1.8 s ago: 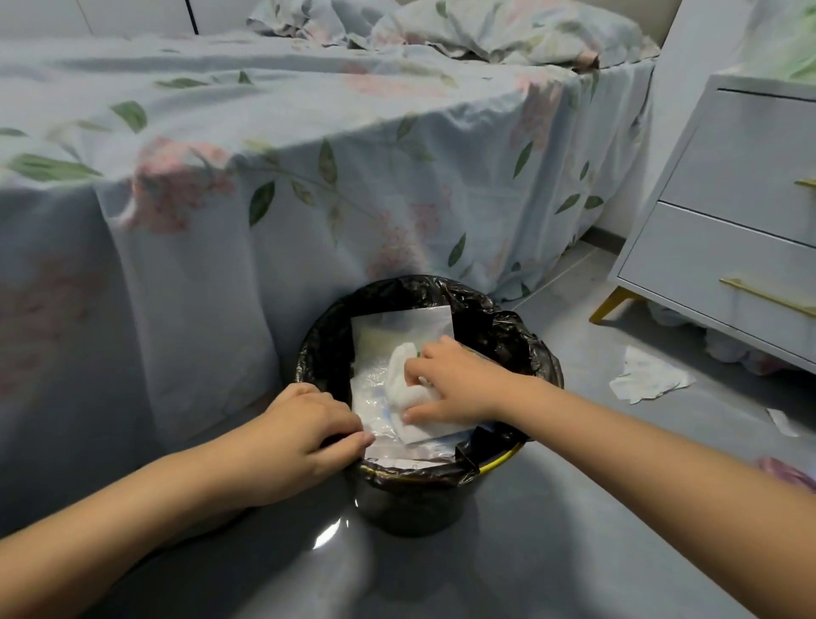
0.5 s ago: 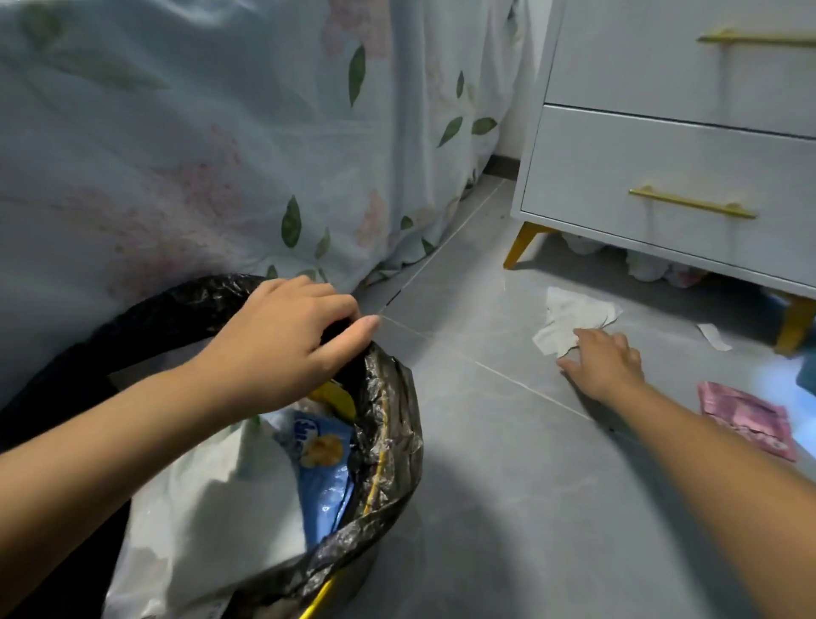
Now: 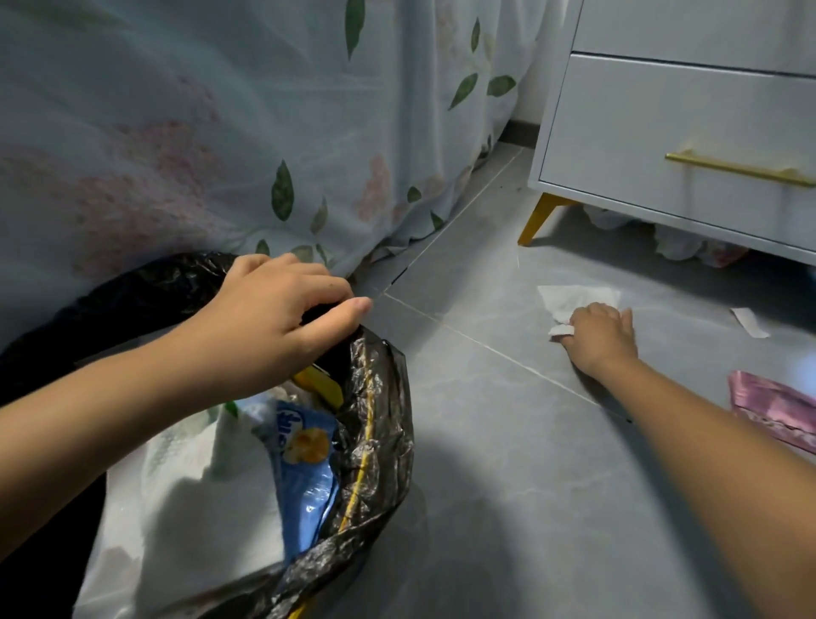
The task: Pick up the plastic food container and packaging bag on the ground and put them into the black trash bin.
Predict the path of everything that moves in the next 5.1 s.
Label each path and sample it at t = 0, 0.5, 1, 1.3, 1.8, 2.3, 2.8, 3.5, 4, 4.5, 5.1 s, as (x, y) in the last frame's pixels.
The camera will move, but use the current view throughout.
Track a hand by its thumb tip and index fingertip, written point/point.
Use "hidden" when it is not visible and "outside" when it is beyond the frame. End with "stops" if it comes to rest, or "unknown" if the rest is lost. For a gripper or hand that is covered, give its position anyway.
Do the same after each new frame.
crumpled white tissue: (576, 308) (539, 314) (78, 350) (131, 491) (187, 500) stops
small pink wrapper: (778, 411) (778, 411) (778, 411) (778, 411) (778, 411) (778, 411) (778, 411) (662, 407) (326, 450) (54, 494) (118, 495)
left hand: (364, 302)/(328, 337) (266, 350)/(282, 347) outside outside outside (639, 438)/(595, 408) (631, 474)/(617, 449) (629, 467)/(598, 430) (295, 439)/(297, 441) outside unknown
right hand: (558, 330)/(574, 320) (527, 301)/(528, 312) (74, 364)/(72, 339) (109, 571)/(111, 491) (407, 257)/(378, 236) (676, 414)/(669, 390) (769, 413)/(772, 349) (638, 425)/(650, 409) (346, 572)/(348, 432) (22, 503)/(14, 501) outside

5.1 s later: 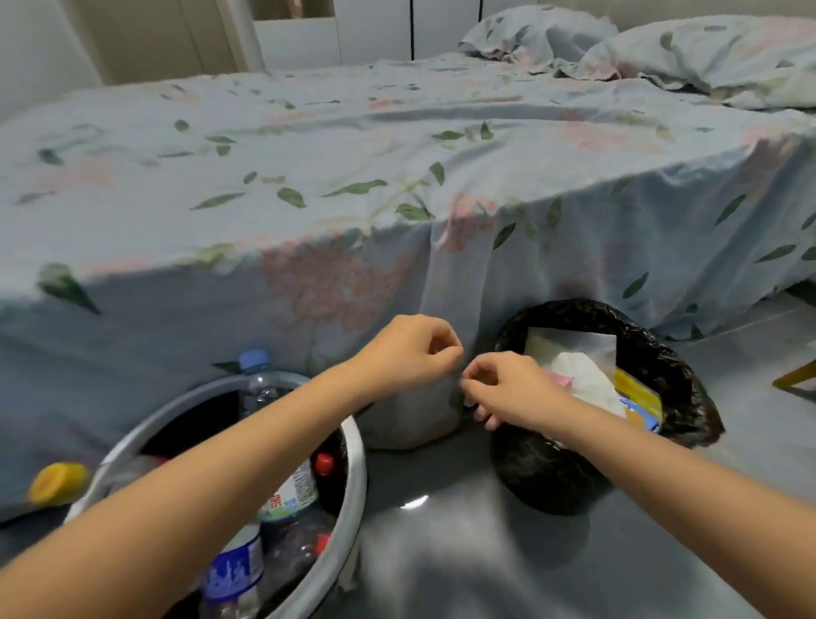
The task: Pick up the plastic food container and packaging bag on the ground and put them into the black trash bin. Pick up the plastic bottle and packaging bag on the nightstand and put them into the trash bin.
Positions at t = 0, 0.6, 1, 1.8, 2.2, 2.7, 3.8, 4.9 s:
white-rimmed bin of bottles: (223, 510) (231, 524) (373, 457) (405, 418) stops
left hand: (457, 349)/(458, 354) (305, 491)/(307, 494) (359, 495)/(357, 505) (560, 357)/(576, 322) outside outside outside outside
right hand: (463, 382)/(460, 389) (353, 434)/(359, 415) (473, 393)/(477, 381) (589, 313)/(605, 329) outside outside outside outside

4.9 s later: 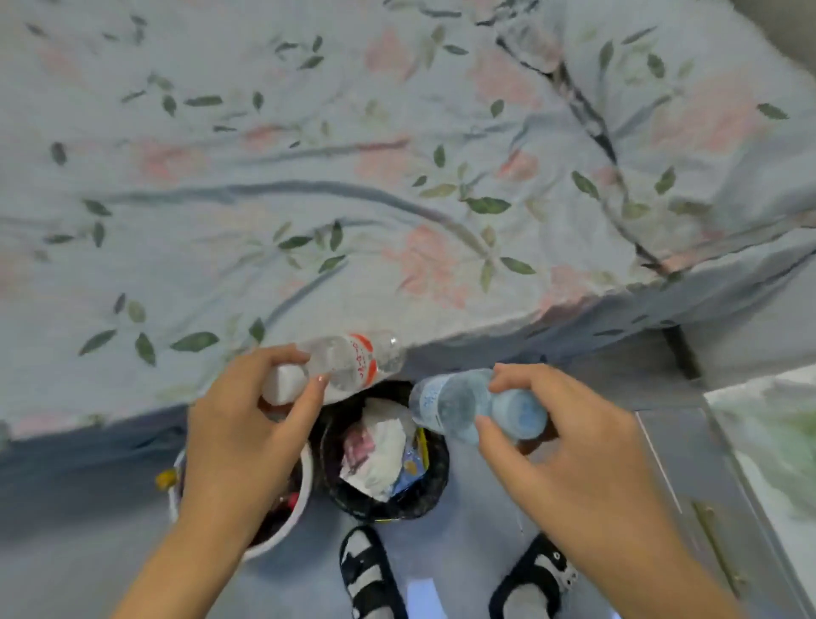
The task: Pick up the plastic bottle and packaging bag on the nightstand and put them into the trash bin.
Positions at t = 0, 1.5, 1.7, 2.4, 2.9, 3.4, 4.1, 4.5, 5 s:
small clear bottle with white cap: (342, 364) (243, 521) (242, 521) (233, 515) (212, 531) stops
pale blue water bottle: (469, 406) (262, 497) (266, 496) (248, 537) stops
left hand: (329, 383)/(316, 361) (218, 539)/(211, 531) (216, 538)/(210, 531) (223, 519)/(209, 509) (485, 452)/(473, 436) outside outside outside outside
right hand: (477, 430)/(484, 398) (253, 496)/(255, 481) (262, 500)/(259, 481) (261, 510)/(274, 483) (535, 457)/(524, 441) outside outside outside outside

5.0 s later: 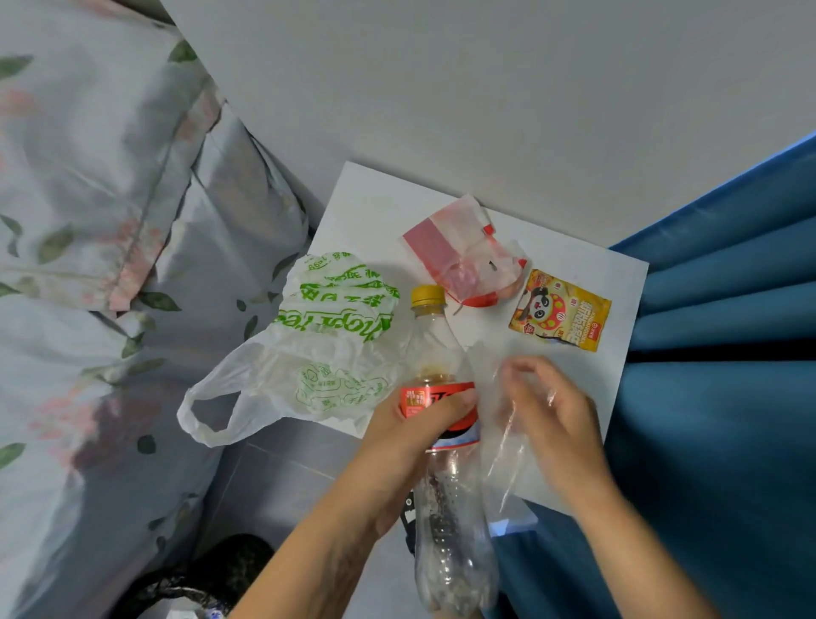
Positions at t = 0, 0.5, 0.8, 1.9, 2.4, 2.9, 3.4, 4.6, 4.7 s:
large bottle with red label and yellow cap: (445, 447) (449, 435) (445, 427) outside outside outside outside outside outside
yellow panda snack packet: (561, 310) (552, 315) (615, 295) outside outside outside outside stops
transparent plastic wrapper: (513, 428) (508, 386) (508, 386) outside outside outside outside stops
left hand: (478, 403)/(473, 395) (472, 385)/(473, 377) (470, 381)/(473, 371) outside outside outside outside outside outside
right hand: (505, 370)/(492, 367) (533, 312)/(553, 280) (633, 258)/(611, 269) outside outside outside outside outside outside

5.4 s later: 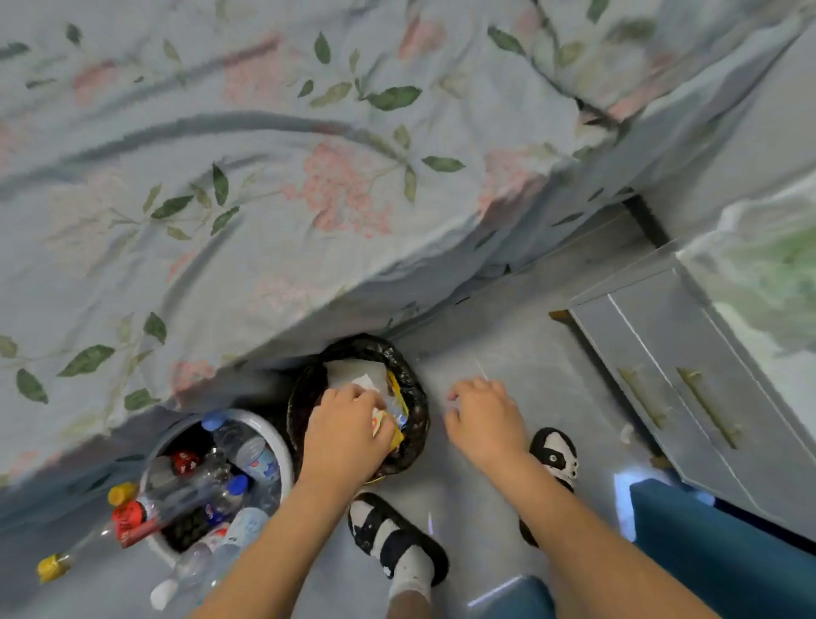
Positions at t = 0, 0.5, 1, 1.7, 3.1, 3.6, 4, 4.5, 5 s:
white plastic bag with green print: (765, 274) (765, 274) (728, 266) (490, 337) (335, 407) (335, 375) stops
left hand: (389, 410)/(383, 402) (769, 255)/(744, 215) outside (510, 342)/(517, 303) (308, 454)/(310, 442) (585, 358)/(581, 347) outside/(815, 279) outside outside
right hand: (453, 399)/(447, 386) outside outside (574, 314)/(555, 307) (364, 419)/(345, 419) (701, 279)/(675, 251) outside outside outside

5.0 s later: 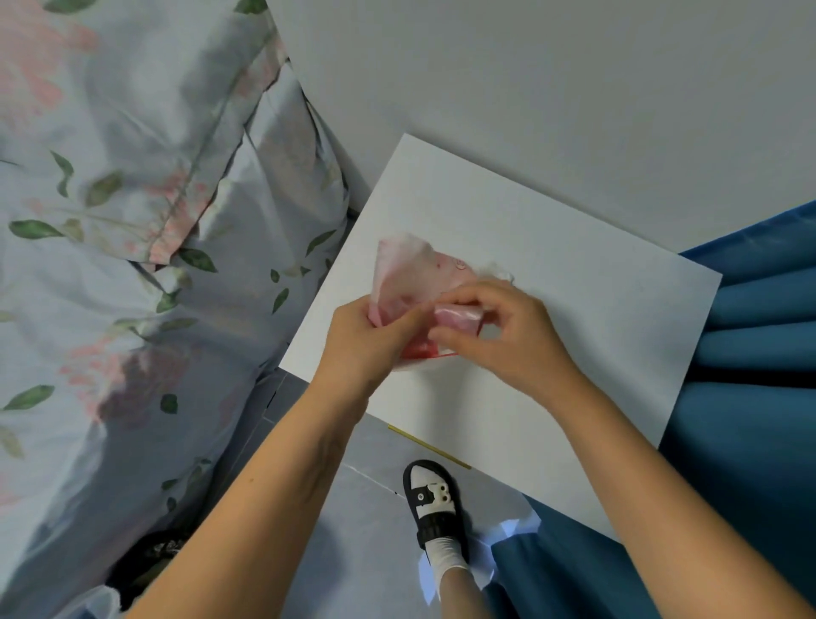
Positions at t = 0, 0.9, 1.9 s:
pink and red packaging bag: (423, 296) (164, 486) outside
small folded white tissue: (496, 274) (221, 428) outside
left hand: (432, 306)/(431, 308) (123, 514)/(133, 511) outside
right hand: (435, 324)/(436, 301) (220, 431)/(227, 419) outside/(183, 617)

